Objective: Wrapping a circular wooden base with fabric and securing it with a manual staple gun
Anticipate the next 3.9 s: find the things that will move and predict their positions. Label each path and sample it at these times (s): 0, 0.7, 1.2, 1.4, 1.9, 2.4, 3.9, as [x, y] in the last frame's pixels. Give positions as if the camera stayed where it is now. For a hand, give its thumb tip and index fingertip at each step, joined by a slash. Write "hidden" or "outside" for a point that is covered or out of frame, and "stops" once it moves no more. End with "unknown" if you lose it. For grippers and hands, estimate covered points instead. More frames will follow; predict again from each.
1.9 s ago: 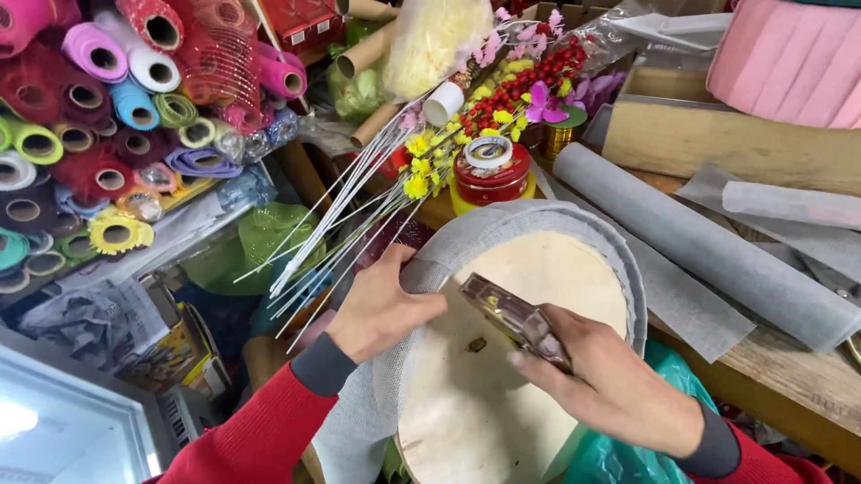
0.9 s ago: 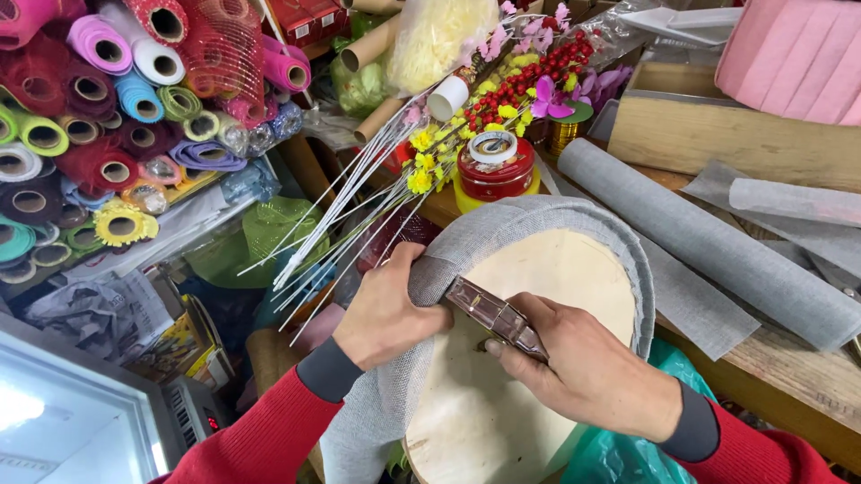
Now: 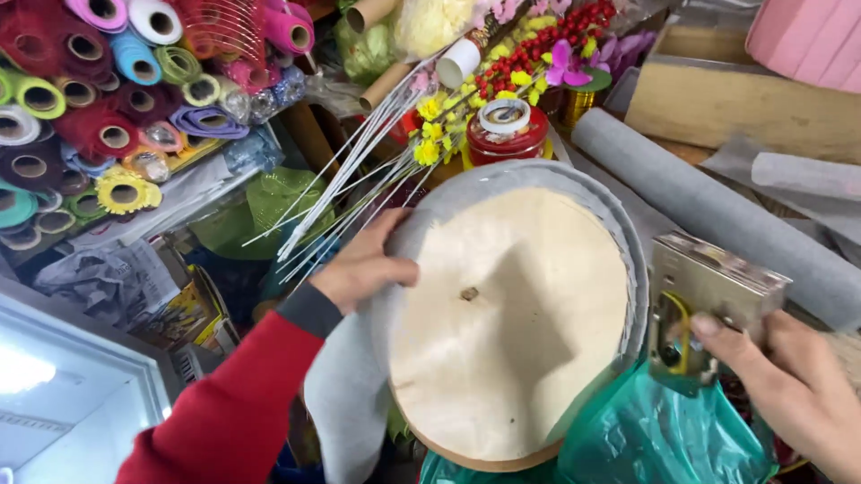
round wooden base: [509, 323] [560, 278] [555, 294] [546, 299] [539, 295] [537, 296] [532, 303]
gray mesh fabric strip: [383, 302] [457, 220] [430, 278] [465, 227] [465, 225] [462, 228] [438, 246]
metal staple gun: [706, 307] [735, 285] [750, 274] [587, 278] [531, 238] [511, 231] [495, 237]
left hand: [412, 278]/[417, 215] [484, 214]/[492, 215] [471, 227]/[466, 208] [458, 240]/[463, 220] [457, 239]/[457, 227] [458, 240]/[459, 229] [433, 257]/[436, 254]

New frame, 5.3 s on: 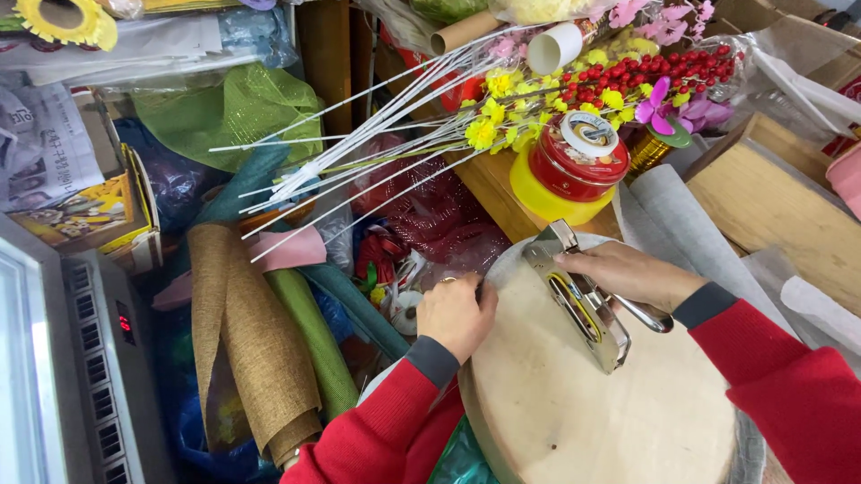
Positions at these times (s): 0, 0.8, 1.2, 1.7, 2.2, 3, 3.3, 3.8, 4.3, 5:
round wooden base: [599, 379] [597, 377] [599, 379] [596, 376] [594, 378] [604, 385] [603, 386] [607, 391] [624, 404] [612, 393]
gray mesh fabric strip: [500, 266] [527, 247] [521, 248] [516, 250] [520, 249] [519, 256] [517, 256] [514, 260] [509, 278] [497, 278]
metal staple gun: [581, 296] [611, 302] [580, 291] [571, 289] [588, 289] [585, 297] [577, 297] [581, 301] [602, 318] [574, 313]
left hand: [487, 288]/[480, 286] [511, 254]/[515, 259] [508, 261]/[509, 252] [505, 260]/[505, 256] [501, 262]/[509, 270] [504, 266]/[510, 262] [503, 265]/[512, 267] [504, 270]/[503, 272] [498, 300]/[491, 296] [489, 298]/[480, 302]
right hand: [556, 263]/[561, 283] [591, 265]/[627, 292] [558, 256]/[567, 274] [540, 251]/[562, 274] [568, 251]/[566, 277] [556, 258]/[572, 286] [539, 263]/[566, 293] [531, 276]/[564, 292] [561, 278]/[589, 317] [536, 274]/[575, 302]

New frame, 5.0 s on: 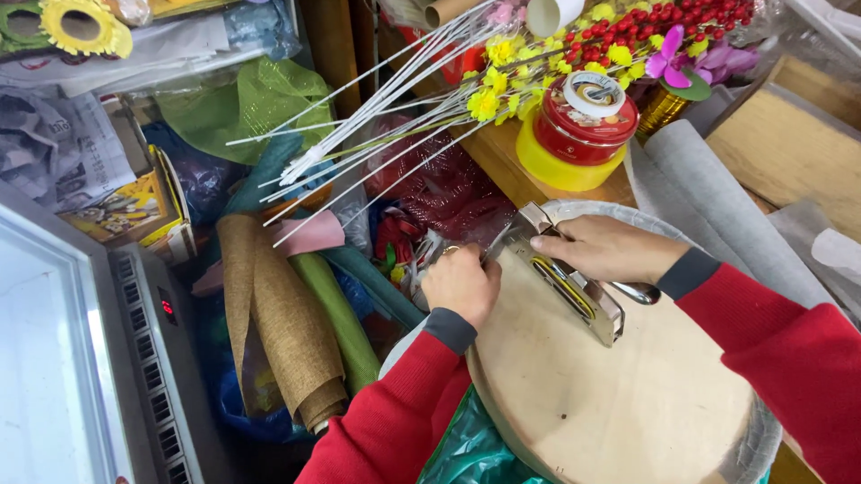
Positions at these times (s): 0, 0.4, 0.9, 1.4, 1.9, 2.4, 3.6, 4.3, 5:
round wooden base: [612, 352] [611, 358] [620, 367] [622, 372] [614, 360] [618, 365] [606, 378] [607, 376] [610, 393]
gray mesh fabric strip: [495, 246] [490, 249] [499, 254] [490, 261] [484, 265] [481, 276] [498, 253] [489, 258] [467, 296]
metal staple gun: [568, 274] [557, 275] [577, 294] [578, 305] [554, 293] [610, 308] [580, 295] [560, 292] [584, 316]
left hand: [487, 266]/[480, 271] [484, 268]/[477, 273] [483, 283]/[479, 286] [483, 284]/[472, 288] [481, 286]/[471, 290] [484, 317]/[468, 320] [477, 272]/[474, 278] [481, 276]/[475, 284] [465, 334]/[453, 310]
right hand: [527, 238]/[570, 265] [508, 260]/[544, 263] [521, 254]/[552, 260] [528, 297]/[567, 310] [505, 291]/[549, 291] [584, 281]/[632, 294] [543, 265]/[579, 288] [513, 270]/[553, 278] [552, 293]/[606, 310]

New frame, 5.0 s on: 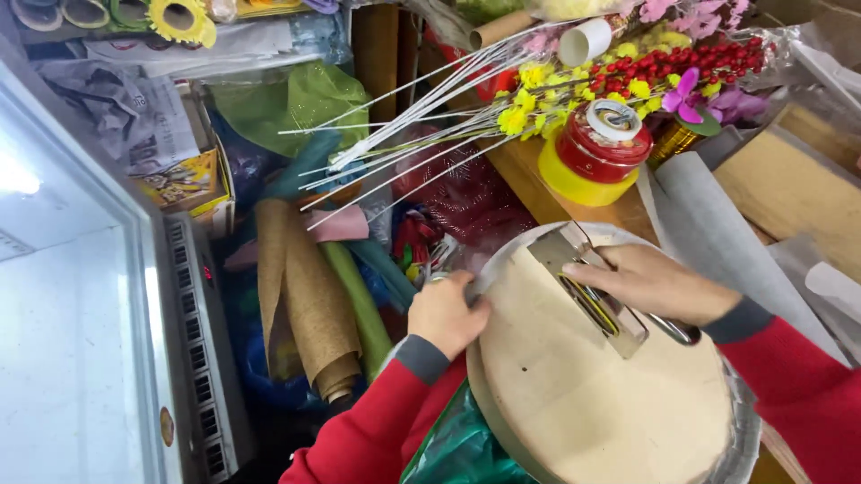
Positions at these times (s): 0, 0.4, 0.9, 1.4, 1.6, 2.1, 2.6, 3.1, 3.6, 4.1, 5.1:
gray mesh fabric strip: [487, 273] [497, 262] [496, 263] [492, 265] [491, 265] [490, 274] [486, 281] [484, 278] [516, 249] [505, 258] [504, 254]
metal staple gun: [589, 289] [595, 293] [570, 282] [557, 286] [555, 286] [572, 292] [554, 305] [548, 292] [629, 311] [581, 284] [576, 278]
left hand: [483, 303]/[473, 285] [505, 281]/[482, 282] [489, 288]/[476, 285] [486, 291]/[475, 285] [486, 292]/[474, 286] [487, 308]/[472, 308] [487, 306]/[473, 311] [484, 322]/[474, 312] [517, 266]/[509, 252] [498, 276]/[495, 276] [503, 267]/[490, 259]
right hand: [564, 268]/[608, 286] [573, 273]/[622, 301] [532, 263]/[568, 286] [505, 255]/[548, 274] [515, 271]/[555, 285] [544, 278]/[569, 292] [506, 300]/[544, 304] [510, 294]/[537, 305] [606, 283]/[673, 293] [546, 269]/[586, 289] [549, 252]/[597, 261]

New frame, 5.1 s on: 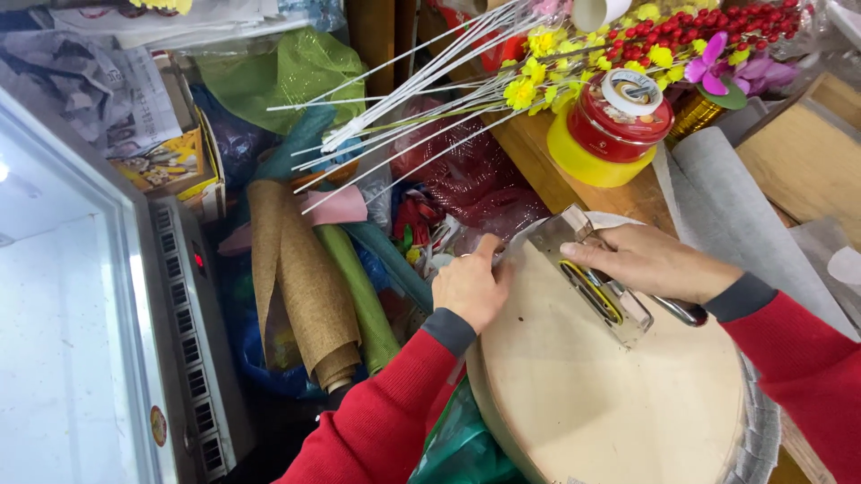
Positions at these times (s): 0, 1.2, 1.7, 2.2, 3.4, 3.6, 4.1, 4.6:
round wooden base: [609, 363] [615, 361] [619, 367] [621, 371] [636, 386] [640, 387] [634, 378] [635, 379]
gray mesh fabric strip: [511, 246] [513, 245] [510, 255] [509, 263] [508, 282] [509, 285] [506, 284] [502, 294]
metal staple gun: [592, 276] [583, 281] [602, 286] [590, 289] [645, 324] [620, 331] [597, 319] [595, 314]
left hand: [510, 261]/[495, 251] [505, 261]/[507, 259] [500, 279]/[497, 280] [502, 280]/[503, 276] [497, 308]/[489, 330] [496, 314]/[486, 335] [498, 315]/[494, 313] [510, 314]/[493, 311]
right hand: [562, 247]/[615, 257] [528, 258]/[578, 280] [552, 255]/[589, 285] [520, 257]/[573, 283] [617, 295]/[676, 311] [586, 315]/[641, 324] [535, 305]/[579, 311] [557, 297]/[600, 307]

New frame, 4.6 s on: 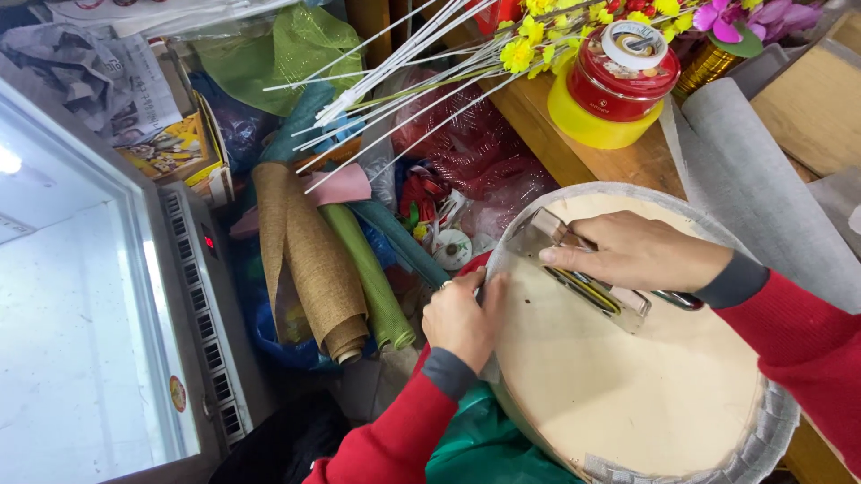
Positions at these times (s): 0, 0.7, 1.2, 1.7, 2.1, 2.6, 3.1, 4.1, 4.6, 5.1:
round wooden base: [628, 336] [638, 345] [630, 341] [634, 344] [608, 319] [615, 325] [612, 322] [610, 317] [608, 311] [606, 311]
gray mesh fabric strip: [495, 258] [505, 263] [497, 268] [499, 259] [538, 189] [523, 202] [523, 201] [502, 215] [494, 218] [485, 235]
metal staple gun: [584, 272] [593, 286] [573, 283] [582, 285] [723, 313] [636, 259] [589, 231] [575, 250] [552, 242] [569, 248]
left hand: [502, 277]/[488, 276] [497, 291]/[490, 305] [500, 294]/[491, 293] [495, 297]/[489, 296] [517, 201]/[524, 200] [503, 219]/[500, 230] [507, 221]/[500, 224] [492, 236]/[486, 247] [491, 237]/[487, 246] [483, 262]/[478, 262]
right hand: [544, 255]/[590, 265] [552, 273]/[575, 275] [520, 278]/[568, 281] [518, 256]/[565, 275] [709, 278]/[782, 312] [603, 225]/[661, 243] [540, 201]/[591, 235] [531, 232]/[565, 250] [503, 234]/[555, 252] [526, 228]/[580, 230]

